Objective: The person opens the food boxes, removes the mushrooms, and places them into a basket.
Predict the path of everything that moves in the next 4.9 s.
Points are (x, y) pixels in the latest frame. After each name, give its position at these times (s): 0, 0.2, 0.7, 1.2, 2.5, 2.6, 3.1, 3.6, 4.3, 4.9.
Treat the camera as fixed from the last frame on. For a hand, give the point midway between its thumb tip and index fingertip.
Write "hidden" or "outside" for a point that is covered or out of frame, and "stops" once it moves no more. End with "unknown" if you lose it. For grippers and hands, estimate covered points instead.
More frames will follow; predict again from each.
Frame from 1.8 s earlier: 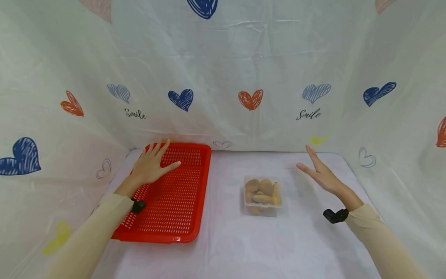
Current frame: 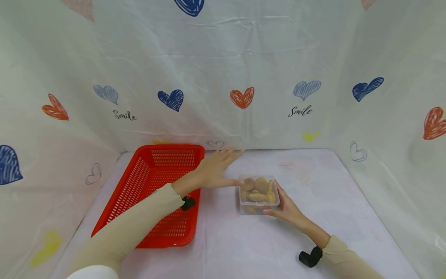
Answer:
clear hinged food box lid: (259, 190) (259, 190) (259, 190) (259, 189) (258, 190) (258, 189) (258, 189) (258, 189) (259, 184) (258, 168)
left hand: (242, 168) (254, 174) (274, 191) (273, 199) (273, 203) unknown

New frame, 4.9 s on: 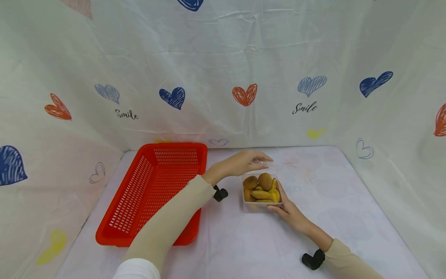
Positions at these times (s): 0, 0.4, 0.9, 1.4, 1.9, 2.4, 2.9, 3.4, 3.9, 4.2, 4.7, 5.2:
clear hinged food box lid: (261, 167) (261, 162) (260, 159) (259, 158) stops
left hand: (269, 166) (261, 153) (257, 146) (248, 143) (241, 146) (239, 152) (239, 153) (240, 146) (248, 143) (262, 155) (272, 178) (270, 182)

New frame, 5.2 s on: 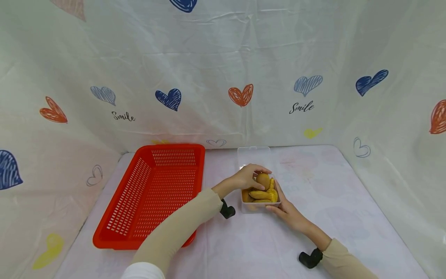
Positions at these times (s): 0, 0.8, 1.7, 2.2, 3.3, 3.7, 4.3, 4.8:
yellow mushroom with brown cap: (263, 180) (263, 181) (262, 178) (263, 174) (227, 156) (203, 153) (180, 158) (178, 169)
left hand: (267, 182) (267, 182) (267, 180) (268, 175) (229, 154) (202, 151) (176, 155) (178, 168)

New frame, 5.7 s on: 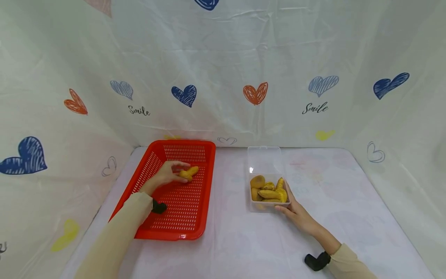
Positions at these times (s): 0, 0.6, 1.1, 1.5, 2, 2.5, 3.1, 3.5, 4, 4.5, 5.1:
yellow mushroom with thick stem: (272, 195) (272, 195) (272, 195) (272, 195) (272, 195) (272, 195) (272, 195) (272, 195) (273, 194) (274, 192) (272, 180)
left hand: (185, 174) (188, 165) (202, 152) (225, 155) (254, 166) (269, 184) (267, 194) (268, 197) (268, 195) (269, 194) (265, 180)

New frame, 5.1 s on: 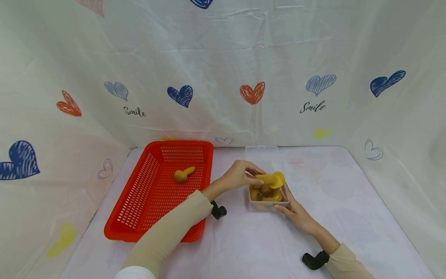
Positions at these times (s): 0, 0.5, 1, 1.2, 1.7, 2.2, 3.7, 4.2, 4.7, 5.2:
yellow mushroom with thick stem: (270, 180) (260, 166) (235, 153) (225, 151) (202, 151) (186, 155) (181, 164) stops
left hand: (264, 180) (253, 168) (226, 154) (215, 152) (192, 153) (176, 157) (171, 168) (170, 166) (174, 152) (202, 149)

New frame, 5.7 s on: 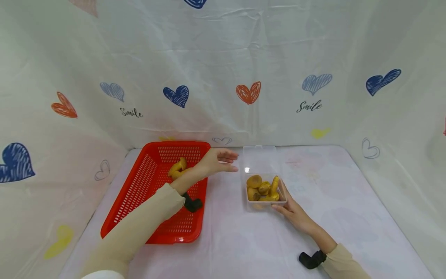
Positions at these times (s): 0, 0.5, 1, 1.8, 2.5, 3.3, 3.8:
yellow mushroom with brown cap: (254, 181) (254, 181) (255, 181) (255, 183) (255, 184) (256, 179) (247, 169)
left hand: (236, 163) (255, 177) (258, 182) (257, 185) (258, 185) (258, 180) (246, 169)

